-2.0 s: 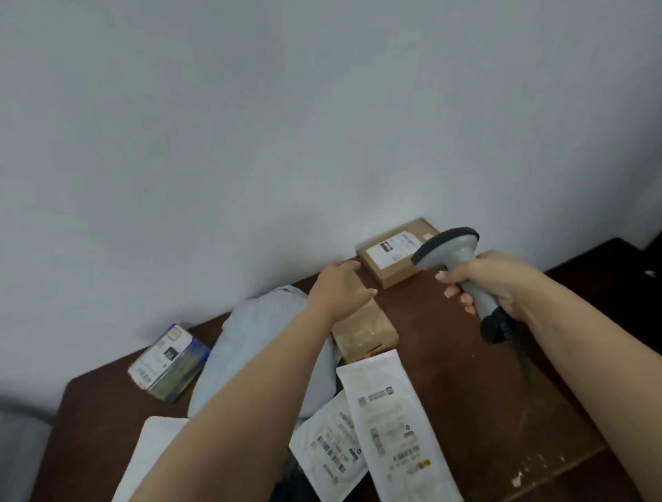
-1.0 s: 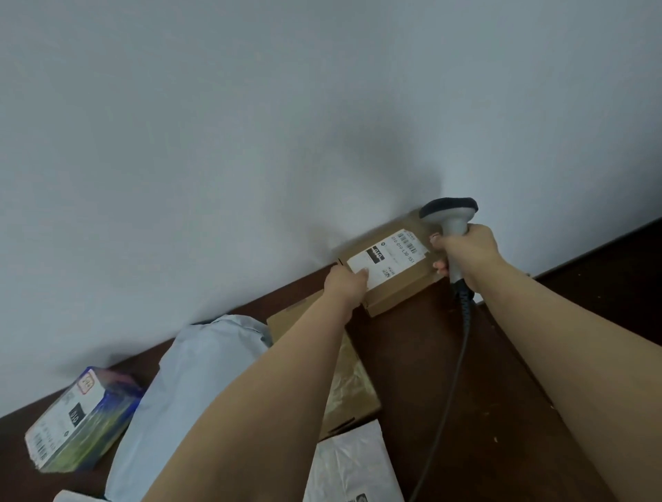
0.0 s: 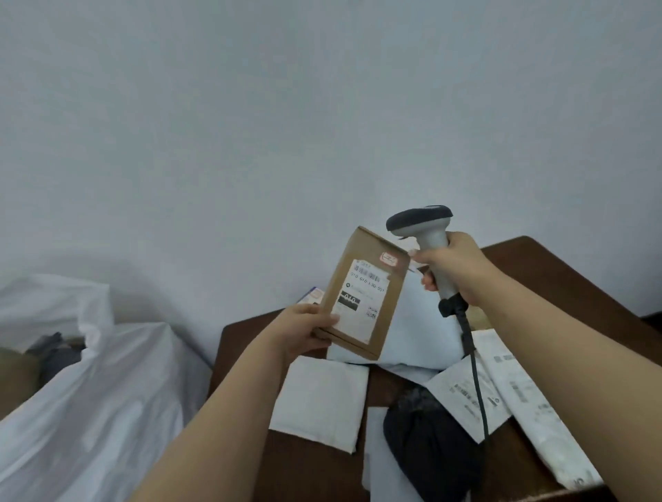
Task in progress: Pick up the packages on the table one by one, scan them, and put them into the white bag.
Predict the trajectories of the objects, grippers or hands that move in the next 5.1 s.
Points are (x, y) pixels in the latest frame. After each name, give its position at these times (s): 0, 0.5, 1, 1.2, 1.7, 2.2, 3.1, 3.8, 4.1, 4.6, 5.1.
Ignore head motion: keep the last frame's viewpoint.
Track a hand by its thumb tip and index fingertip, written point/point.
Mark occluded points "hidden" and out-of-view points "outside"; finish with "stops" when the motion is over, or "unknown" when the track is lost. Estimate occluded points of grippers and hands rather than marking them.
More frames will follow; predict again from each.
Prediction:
grey barcode scanner: (430, 242) (306, 254) (316, 227) (309, 234) (303, 241) (287, 261) (229, 288) (139, 289) (140, 306) (322, 305) (477, 346)
flat brown box with white label: (364, 293) (246, 291) (225, 285) (219, 288) (211, 290) (207, 305) (162, 350) (79, 305) outside (56, 351) (56, 351)
left hand: (338, 321)/(336, 319) (238, 336)/(222, 330) (225, 333)/(202, 331) (220, 337)/(195, 338) (213, 344)/(192, 339) (206, 360)/(183, 357) (160, 409)/(138, 409) (33, 380)/(24, 373) outside (229, 337)/(220, 318) (449, 448)/(396, 395)
right hand: (410, 253)/(418, 255) (273, 269)/(286, 277) (278, 247)/(294, 257) (271, 256)/(287, 265) (262, 263)/(280, 270) (250, 285)/(265, 286) (196, 315)/(212, 314) (101, 310)/(120, 311) (106, 324)/(123, 326) (297, 314)/(303, 322) (449, 354)/(455, 358)

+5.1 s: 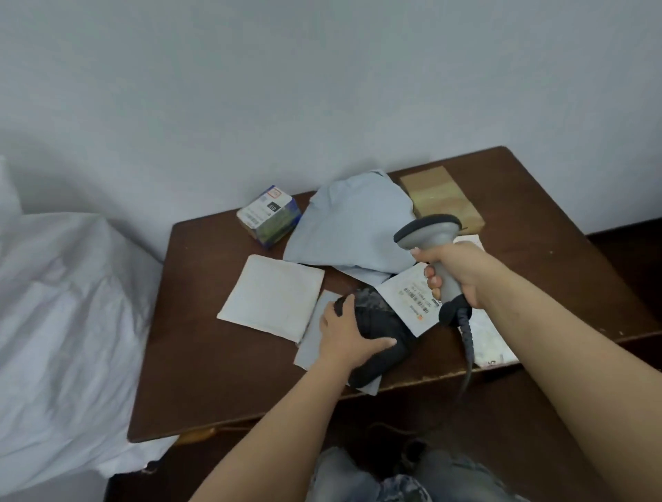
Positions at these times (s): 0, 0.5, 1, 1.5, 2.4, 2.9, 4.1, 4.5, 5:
grey barcode scanner: (437, 248) (419, 240) (360, 250) (327, 229) (241, 155) (219, 132) (147, 184) (297, 232) (341, 253)
black plastic parcel: (374, 333) (361, 302) (298, 311) (234, 263) (196, 240) (176, 236) outside outside outside
left hand: (393, 337)/(351, 293) (344, 314)/(344, 297) (288, 327)/(270, 331) (209, 299)/(202, 294) (163, 252)/(151, 245) (151, 246)/(135, 238) outside (245, 279)/(222, 252) (295, 332)/(282, 298)
right hand: (408, 256)/(412, 259) (394, 249)/(400, 252) (338, 262)/(346, 266) (293, 239)/(304, 243) (211, 177)/(227, 180) (186, 163)/(205, 159) (116, 204)/(134, 203) (275, 246)/(282, 247) (322, 268)/(333, 269)

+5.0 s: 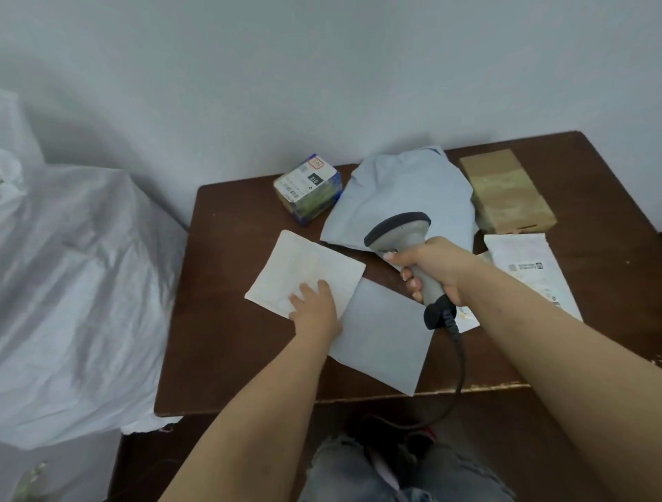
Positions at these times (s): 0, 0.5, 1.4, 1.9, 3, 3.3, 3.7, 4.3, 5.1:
grey barcode scanner: (409, 247) (359, 219) (341, 283) (331, 269) (310, 172) (309, 165) (245, 171) (302, 204) (435, 268)
white padded envelope: (305, 277) (277, 265) (288, 341) (262, 322) (175, 200) (173, 199) outside outside outside
small flat grey mailer: (383, 334) (383, 334) (383, 334) (383, 334) (383, 334) (383, 334) (383, 334) (383, 334) (374, 350)
left hand: (331, 320)/(319, 282) (237, 286)/(242, 267) (281, 352)/(243, 304) (235, 335)/(228, 330) (150, 238)/(139, 224) (148, 235)/(137, 226) outside (139, 206)/(101, 177) (363, 384)/(370, 352)
right hand: (384, 262)/(397, 265) (334, 235)/(342, 235) (315, 297)/(323, 298) (299, 284)/(310, 283) (277, 209)/(305, 210) (274, 203)/(298, 203) (211, 195)/(236, 199) (270, 222)/(282, 225) (408, 279)/(420, 282)

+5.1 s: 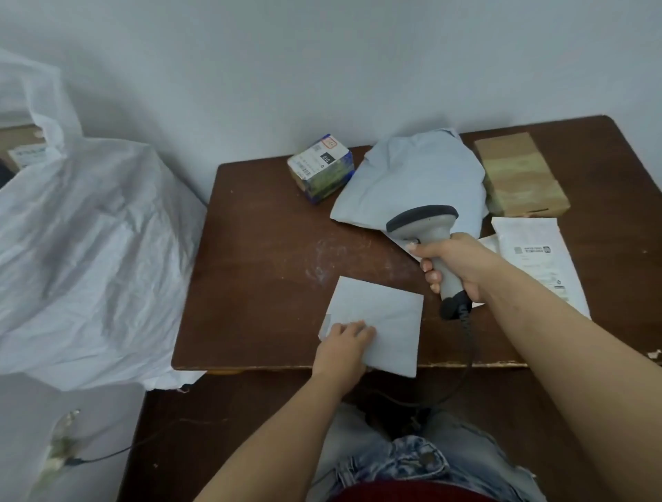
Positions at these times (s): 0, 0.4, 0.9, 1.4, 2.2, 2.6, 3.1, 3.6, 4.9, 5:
grey barcode scanner: (432, 240) (405, 224) (371, 246) (332, 188) (309, 165) (277, 155) (210, 167) (389, 174) (350, 204) (340, 218)
small flat grey mailer: (374, 324) (337, 300) (323, 311) (231, 203) (175, 151) (153, 146) outside outside stops
small blue and yellow box: (321, 168) (321, 168) (321, 168) (321, 168) (321, 168) (321, 168) (321, 168) (321, 168) (296, 281) (298, 281)
left hand: (361, 353)/(370, 324) (307, 301)/(311, 303) (285, 316)/(294, 316) (203, 214)/(208, 211) (150, 174)/(152, 166) (109, 169)/(117, 160) outside (234, 160)/(219, 135) (260, 294)/(287, 241) (263, 296)/(285, 237)
right hand: (406, 251)/(417, 254) (378, 234)/(390, 238) (346, 261)/(353, 262) (304, 215)/(319, 222) (282, 202)/(295, 202) (249, 189)/(254, 187) (178, 193)/(186, 193) (359, 184)/(367, 188) (328, 213)/(334, 217) (321, 229)/(326, 232)

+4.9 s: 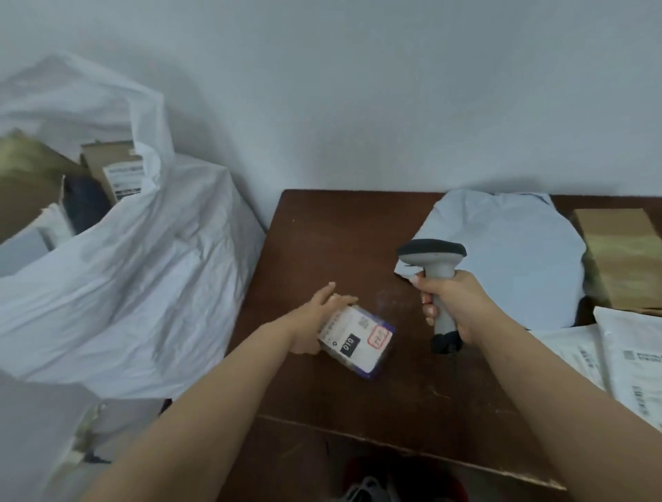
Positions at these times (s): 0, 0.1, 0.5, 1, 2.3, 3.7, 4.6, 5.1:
grey barcode scanner: (438, 273) (422, 285) (406, 324) (404, 238) (385, 107) (441, 207) outside outside
small blue and yellow box: (357, 340) (360, 343) (356, 343) (307, 271) (201, 144) (119, 130) stops
long white mailer: (634, 367) (634, 367) (634, 367) (634, 367) (634, 367) (634, 367) (634, 367) outside
left hand: (315, 345)/(352, 292) (318, 349)/(352, 289) (360, 355)/(344, 338) (320, 296)/(281, 265) (188, 183)/(160, 154) (190, 175)/(181, 152) outside/(600, 364) (650, 417)/(631, 394)
right hand: (410, 278)/(417, 284) (398, 293)/(403, 298) (383, 335)/(391, 341) (370, 251)/(379, 256) (310, 146)/(336, 148) (392, 223)/(405, 227) outside outside

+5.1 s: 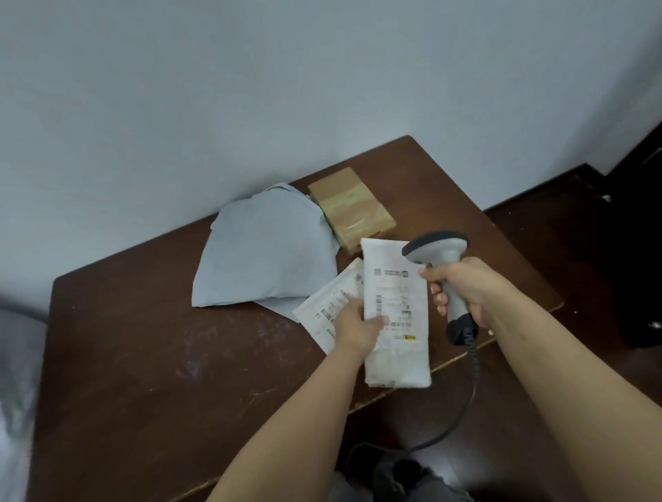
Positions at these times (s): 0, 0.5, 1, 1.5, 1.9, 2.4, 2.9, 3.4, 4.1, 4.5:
grey barcode scanner: (444, 266) (285, 274) (221, 319) (160, 307) outside outside outside (19, 195) outside outside
long white mailer: (396, 313) (249, 390) (230, 402) (146, 381) outside outside outside outside outside outside
left hand: (385, 316)/(372, 307) (228, 349)/(240, 331) (228, 393)/(184, 421) (131, 393)/(128, 387) outside outside outside outside outside outside
right hand: (417, 278)/(423, 282) (266, 294)/(274, 294) (204, 343)/(214, 341) (139, 334)/(152, 332) outside outside outside (21, 251)/(20, 230) outside outside

